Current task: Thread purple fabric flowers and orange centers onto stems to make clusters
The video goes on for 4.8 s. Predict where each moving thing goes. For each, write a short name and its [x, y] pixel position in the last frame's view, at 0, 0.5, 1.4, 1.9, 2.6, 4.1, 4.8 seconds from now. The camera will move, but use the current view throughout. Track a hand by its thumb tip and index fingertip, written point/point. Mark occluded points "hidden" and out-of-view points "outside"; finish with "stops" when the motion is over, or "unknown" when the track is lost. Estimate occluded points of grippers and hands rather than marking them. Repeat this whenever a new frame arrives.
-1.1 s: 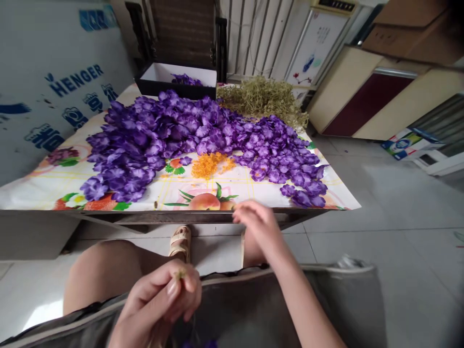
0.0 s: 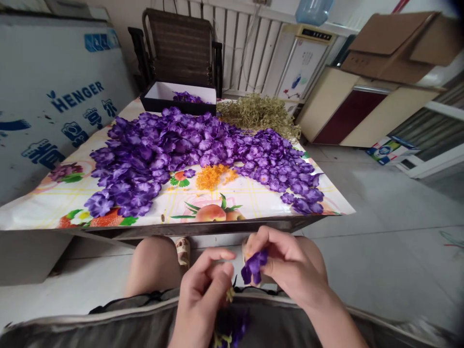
green stem with purple flowers: [231, 321] [252, 334] [190, 325] [230, 309] [260, 299] [256, 306] [248, 313]
purple fabric flower: [254, 267] [266, 291] [207, 254] [235, 259] [263, 257] [260, 259] [252, 270]
left hand: [231, 261]/[235, 261] [262, 288]/[258, 285] [190, 268]/[199, 272] [224, 268]/[230, 284] [250, 261]/[256, 275] [251, 264]/[254, 286] [244, 274]/[248, 295]
right hand: [252, 262]/[255, 260] [263, 279]/[263, 277] [192, 267]/[207, 265] [224, 267]/[240, 266] [255, 264]/[271, 265] [252, 268]/[267, 267] [241, 275]/[258, 278]

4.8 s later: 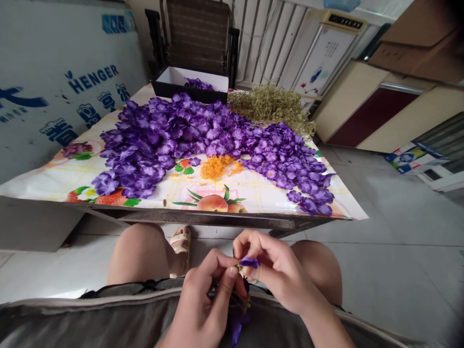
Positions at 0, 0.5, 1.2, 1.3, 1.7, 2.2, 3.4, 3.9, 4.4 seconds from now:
green stem with purple flowers: [241, 305] [214, 309] [191, 286] [195, 286] [221, 263] [230, 244] hidden [226, 190] [225, 198]
purple fabric flower: [249, 263] [221, 262] [209, 239] [215, 235] [236, 223] [235, 210] hidden hidden hidden
purple fabric flower: hidden hidden hidden hidden hidden hidden [269, 163] [253, 156] [238, 176]
small purple fabric flower: hidden hidden hidden hidden hidden hidden hidden [241, 150] [234, 162]
left hand: [240, 266]/[242, 288] [216, 263]/[219, 278] [183, 253]/[196, 251] [184, 255]/[199, 256] [208, 257]/[220, 261] [221, 237]/[231, 240] unknown
right hand: [237, 266]/[255, 271] [211, 265]/[228, 272] [200, 244]/[208, 246] [205, 237]/[210, 238] [229, 225]/[232, 228] [227, 213]/[233, 217] [260, 159]/[264, 167] [248, 153]/[249, 161] [236, 172]/[241, 179]

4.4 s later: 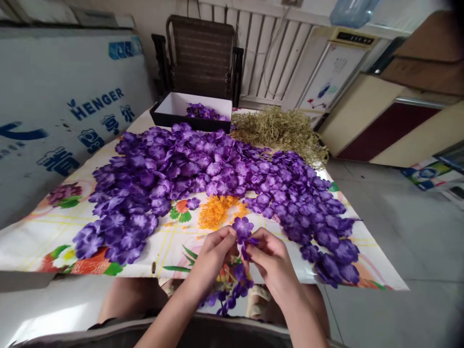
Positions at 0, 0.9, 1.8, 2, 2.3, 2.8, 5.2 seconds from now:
green stem with purple flowers: [231, 285] [246, 324] [270, 331] [269, 334] [266, 337] [268, 335] hidden
purple fabric flower: [247, 246] [261, 268] [284, 275] [285, 278] [289, 277] [284, 278] hidden
left hand: [243, 233]/[239, 247] [271, 275]/[260, 280] [268, 277]/[271, 292] [273, 282]/[273, 295] [273, 280]/[271, 293] [271, 282]/[266, 296] unknown
right hand: [244, 243]/[251, 247] [264, 274]/[260, 263] [283, 282]/[285, 280] [284, 285]/[286, 280] [287, 283]/[285, 279] [282, 282]/[280, 282] unknown

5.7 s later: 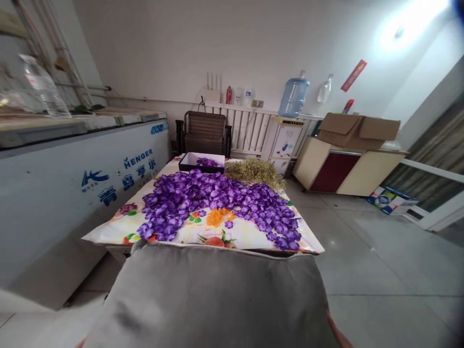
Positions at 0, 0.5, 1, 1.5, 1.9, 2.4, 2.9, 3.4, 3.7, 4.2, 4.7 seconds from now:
green stem with purple flowers: hidden hidden [184, 250] [182, 255] [210, 231] [229, 226] [217, 236] [220, 252] [216, 247] [225, 248] [231, 253]
gray cushion: hidden [218, 293] [228, 273] stops

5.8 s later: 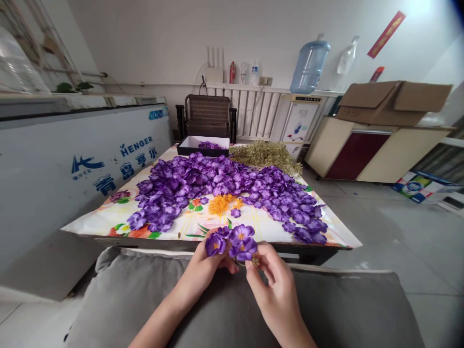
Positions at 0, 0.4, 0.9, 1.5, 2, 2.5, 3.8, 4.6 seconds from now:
green stem with purple flowers: [232, 246] [234, 244] [237, 242] [252, 243] [253, 243] [252, 244] [260, 266] [266, 291]
left hand: [236, 245]/[232, 244] [245, 248]/[232, 252] [246, 241]/[242, 246] [259, 245]/[256, 243] [257, 248]/[256, 244] [254, 255]/[259, 251] [261, 276]/[257, 285] [254, 275]/[258, 284]
right hand: [248, 262]/[245, 262] [250, 260]/[243, 259] [260, 257]/[248, 239] [270, 256]/[259, 252] [269, 254]/[268, 257] [266, 252]/[263, 247] [274, 276]/[284, 275] [278, 292]/[286, 308]

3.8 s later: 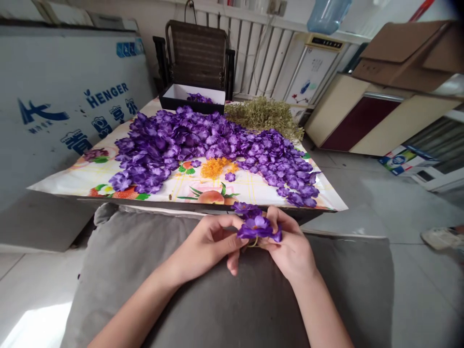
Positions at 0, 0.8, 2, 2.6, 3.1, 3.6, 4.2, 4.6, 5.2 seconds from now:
green stem with purple flowers: [254, 227] [260, 251] [205, 186] [208, 178] [218, 176] [225, 173] [225, 172] [221, 176] [186, 175]
small purple fabric flower: [230, 177] [230, 177] [225, 166] [214, 161] [221, 159] [228, 158] [229, 156] [230, 161] [233, 155]
left hand: [256, 237]/[250, 245] [248, 237]/[252, 245] [216, 158]/[212, 176] [216, 158]/[211, 168] [221, 158]/[217, 167] [228, 157]/[224, 166] [228, 156]/[225, 165] [225, 160]/[226, 169] [187, 158]/[187, 162]
right hand: [267, 236]/[277, 235] [273, 253]/[277, 263] [231, 166]/[228, 165] [223, 178]/[219, 172] [233, 158]/[234, 158] [233, 157]/[232, 153] [234, 160]/[230, 159] [230, 163]/[229, 156] [232, 153]/[233, 155]

